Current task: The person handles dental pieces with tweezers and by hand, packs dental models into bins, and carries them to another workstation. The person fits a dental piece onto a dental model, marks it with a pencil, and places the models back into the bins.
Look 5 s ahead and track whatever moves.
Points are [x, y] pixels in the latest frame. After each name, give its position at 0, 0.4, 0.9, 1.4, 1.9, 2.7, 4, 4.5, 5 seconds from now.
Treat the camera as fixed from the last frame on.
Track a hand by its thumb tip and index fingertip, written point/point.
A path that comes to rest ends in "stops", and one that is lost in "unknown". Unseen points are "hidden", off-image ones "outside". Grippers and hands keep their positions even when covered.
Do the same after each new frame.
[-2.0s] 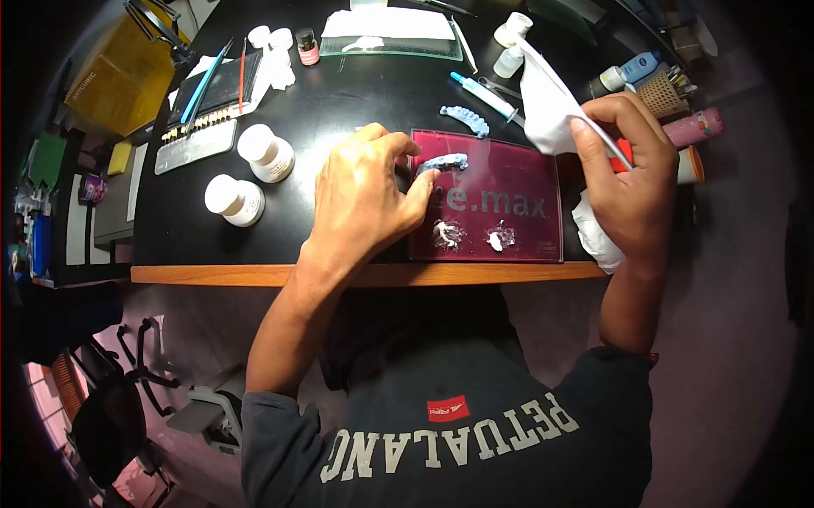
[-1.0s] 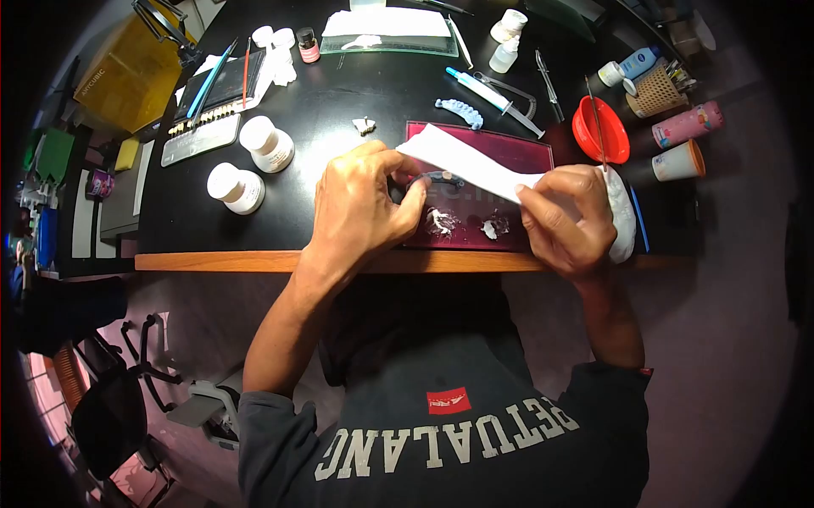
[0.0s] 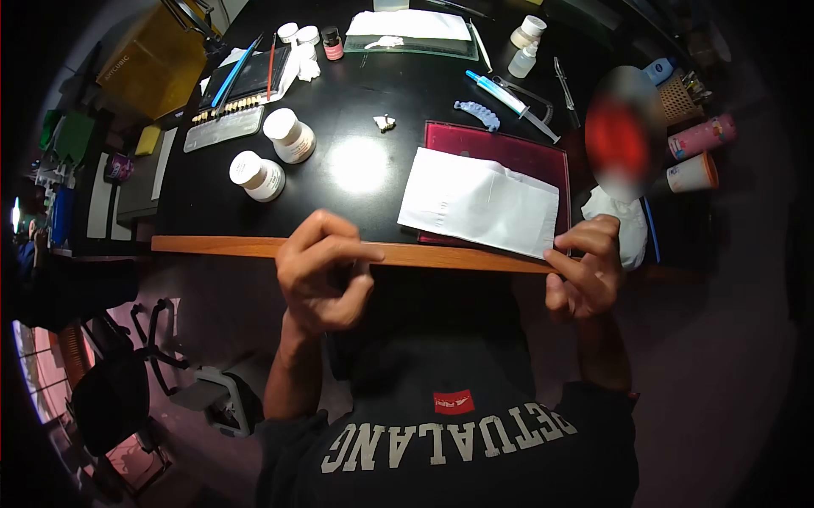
left hand: [360, 271]/[371, 254] [352, 330]/[350, 323] [322, 326]/[287, 309] [281, 374]/[274, 369] [314, 498]/[310, 493] outside outside outside [141, 499]/[145, 498]
right hand: [553, 277]/[553, 253] [461, 346]/[473, 343] [351, 341]/[351, 339] [172, 396]/[177, 393] outside/[150, 507] outside unknown

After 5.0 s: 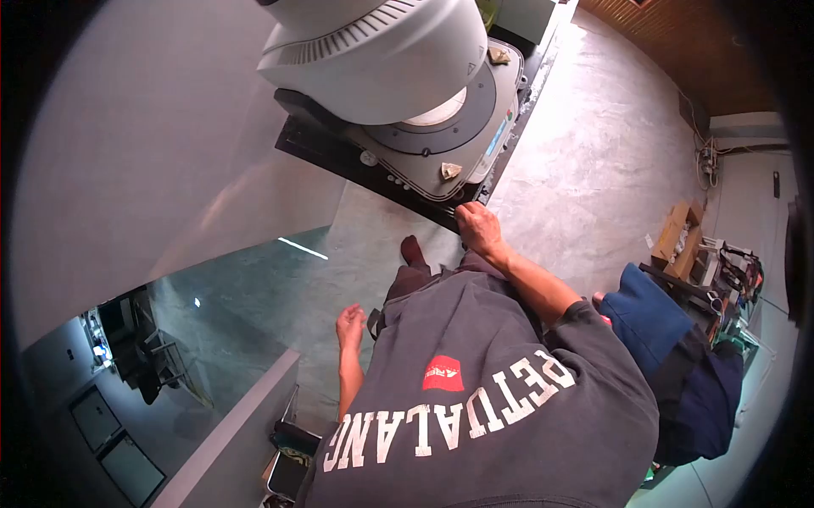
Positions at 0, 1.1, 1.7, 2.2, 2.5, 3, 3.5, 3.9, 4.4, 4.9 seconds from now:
metal tweezers: [455, 211] [481, 187] [476, 187] stops
left hand: [360, 310]/[359, 305] [409, 273]/[400, 264] [414, 266]/[406, 257] [414, 269]/[406, 260] [414, 269]/[406, 260] [409, 270]/[402, 261] [408, 271]/[400, 261] [406, 258]/[401, 252] stops
right hand: [459, 217]/[461, 216] [494, 195]/[493, 195] [488, 197]/[492, 194] [491, 197]/[497, 193] [485, 196]/[493, 197] stops

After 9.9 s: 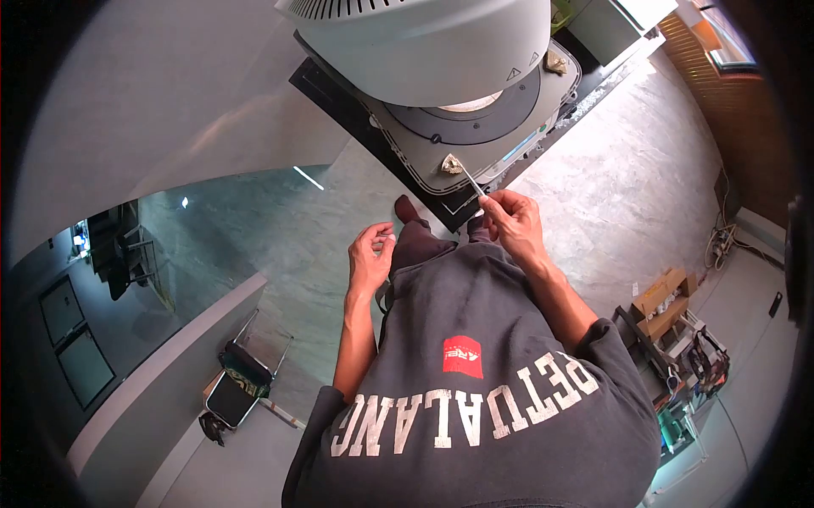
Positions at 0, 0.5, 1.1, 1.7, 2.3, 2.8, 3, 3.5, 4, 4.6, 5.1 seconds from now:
left hand: [392, 236]/[389, 224] [392, 234]/[391, 223] [392, 227]/[389, 215] [396, 198]/[397, 190] [392, 187]/[404, 182] [362, 209]/[377, 198] [369, 207]/[382, 198] [375, 208]/[385, 201] [376, 207]/[387, 201] [369, 225]/[378, 218] [372, 229]/[381, 221]

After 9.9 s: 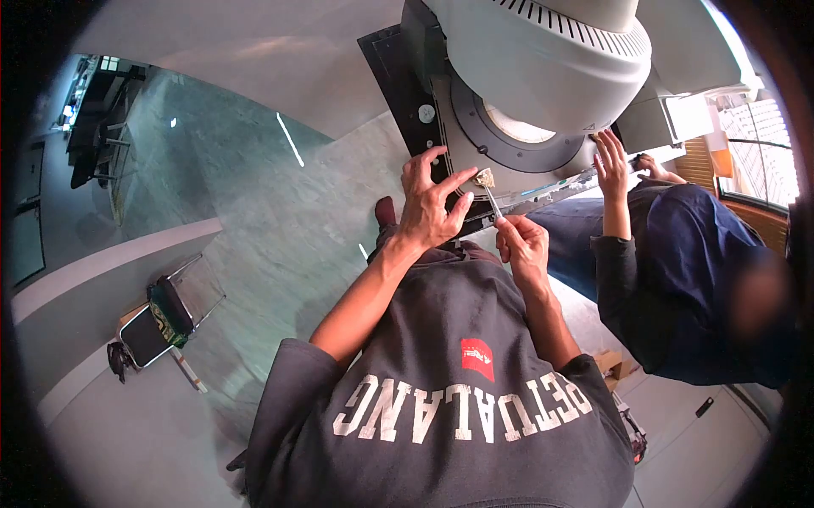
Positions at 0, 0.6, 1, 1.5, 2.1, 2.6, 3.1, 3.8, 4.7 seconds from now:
metal tweezers: [495, 206] [492, 206] [493, 206] [494, 205] [493, 206] [491, 218] [462, 218] [486, 247] [528, 276]
small white dental crown: [477, 180] [477, 180] [477, 180] [479, 179] [478, 180] [454, 185] [385, 232] hidden hidden
left hand: [470, 198]/[473, 174] [476, 192]/[474, 171] [475, 189]/[474, 171] [479, 185]/[479, 166] [477, 187]/[478, 174] [451, 191]/[448, 183] [390, 235]/[383, 228] [441, 210]/[450, 221] [514, 231]/[506, 255]

